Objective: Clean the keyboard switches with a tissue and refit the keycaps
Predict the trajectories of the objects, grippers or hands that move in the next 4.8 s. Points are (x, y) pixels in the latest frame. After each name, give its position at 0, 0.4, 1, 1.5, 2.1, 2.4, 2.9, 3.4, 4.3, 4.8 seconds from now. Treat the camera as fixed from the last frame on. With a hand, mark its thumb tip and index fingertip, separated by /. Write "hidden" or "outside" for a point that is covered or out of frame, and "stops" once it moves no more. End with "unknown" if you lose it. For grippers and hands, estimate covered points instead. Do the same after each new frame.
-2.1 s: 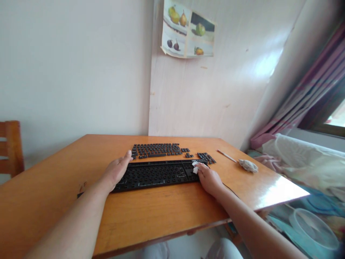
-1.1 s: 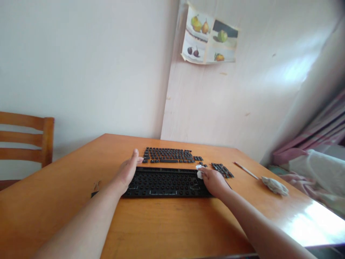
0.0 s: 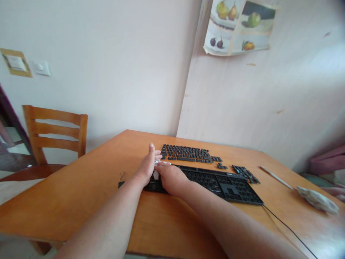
crumpled white tissue: (156, 170) (190, 171) (207, 174) (165, 174) (167, 177) (194, 180) (225, 181) (196, 183) (152, 187) (184, 187)
left hand: (150, 145)/(162, 152) (155, 148)/(164, 156) (152, 147)/(164, 155) (150, 145)/(164, 153) (154, 146)/(164, 156) (155, 146)/(164, 156) (154, 147)/(164, 156) (154, 147)/(165, 156) (156, 146)/(165, 157) (157, 147)/(166, 157)
right hand: (162, 175)/(153, 174) (198, 178)/(186, 172) (213, 178)/(203, 172) (170, 178)/(161, 176) (174, 185)/(165, 182) (202, 186)/(190, 179) (232, 187)/(220, 180) (202, 188)/(190, 181) (159, 193)/(150, 189) (190, 197)/(180, 193)

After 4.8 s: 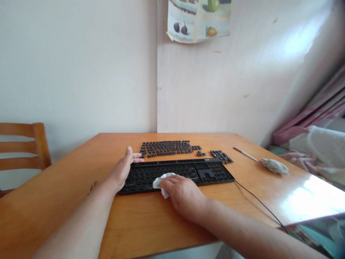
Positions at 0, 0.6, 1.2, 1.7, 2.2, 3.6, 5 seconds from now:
crumpled white tissue: (162, 183) (197, 178) (230, 172) (226, 177) (224, 177) (215, 171) (219, 177)
left hand: (129, 148)/(144, 157) (129, 148)/(142, 157) (130, 148)/(141, 156) (131, 148)/(141, 156) (132, 147)/(142, 156) (138, 150)/(143, 157) (158, 164)/(150, 162)
right hand: (168, 192)/(158, 190) (205, 188)/(192, 181) (235, 174)/(227, 170) (230, 171)/(227, 169) (229, 180)/(225, 179) (220, 175)/(217, 176) (226, 182)/(220, 180)

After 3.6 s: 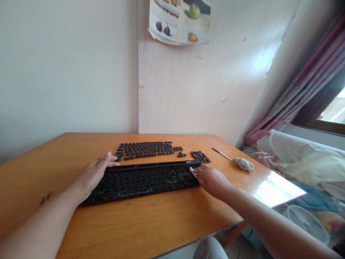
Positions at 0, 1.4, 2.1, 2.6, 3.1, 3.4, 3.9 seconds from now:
crumpled white tissue: (194, 172) (196, 178) (196, 179) (195, 180) (204, 172) (198, 159) (188, 164)
left hand: (111, 153)/(118, 161) (133, 168)/(126, 166) (175, 198)/(161, 162) (177, 197)/(159, 165) (181, 189)/(161, 166) stops
right hand: (198, 175)/(196, 176) (203, 182)/(198, 181) (202, 182)/(198, 183) (203, 182)/(199, 184) (211, 176)/(205, 177) (202, 159)/(200, 162) (193, 166)/(191, 168)

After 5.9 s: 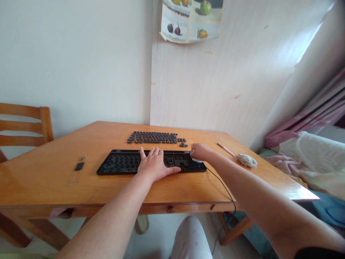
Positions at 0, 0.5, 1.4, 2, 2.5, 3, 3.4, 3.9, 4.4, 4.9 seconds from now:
crumpled white tissue: (195, 158) (196, 159) (196, 162) (200, 159) (196, 157) (200, 162) (198, 162) (192, 162) (187, 171) (163, 148)
right hand: (190, 155)/(192, 152) (191, 159)/(194, 156) (196, 163)/(198, 165) (200, 156)/(200, 160) (194, 156)/(196, 153) (199, 162)/(201, 165) (199, 157)/(202, 160) (196, 157)/(198, 162) (193, 159)/(183, 170) (191, 166)/(190, 168)

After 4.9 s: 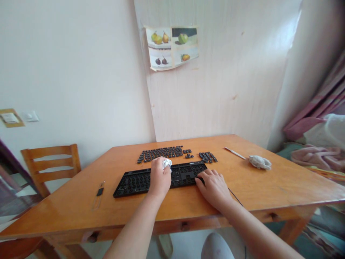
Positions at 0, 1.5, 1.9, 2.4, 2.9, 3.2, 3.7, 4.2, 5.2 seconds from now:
crumpled white tissue: (167, 164) (180, 173) (174, 173) (182, 179) (174, 183) (160, 185) (148, 187) (122, 191) (173, 179)
left hand: (166, 166)/(168, 162) (176, 177)/(184, 177) (170, 174)/(177, 172) (182, 188)/(189, 183) (175, 190)/(180, 188) (160, 192)/(166, 188) (146, 195)/(154, 190) (117, 198)/(127, 193) (169, 185)/(176, 184)

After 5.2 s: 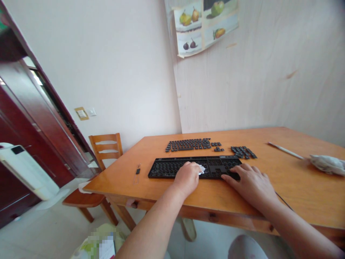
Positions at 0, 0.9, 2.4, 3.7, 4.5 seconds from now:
crumpled white tissue: (201, 169) (159, 167) (168, 162) (153, 166) (162, 175)
left hand: (197, 173)/(204, 175) (155, 170)/(161, 170) (166, 166)/(172, 165) (149, 170)/(155, 168) (161, 178)/(166, 176)

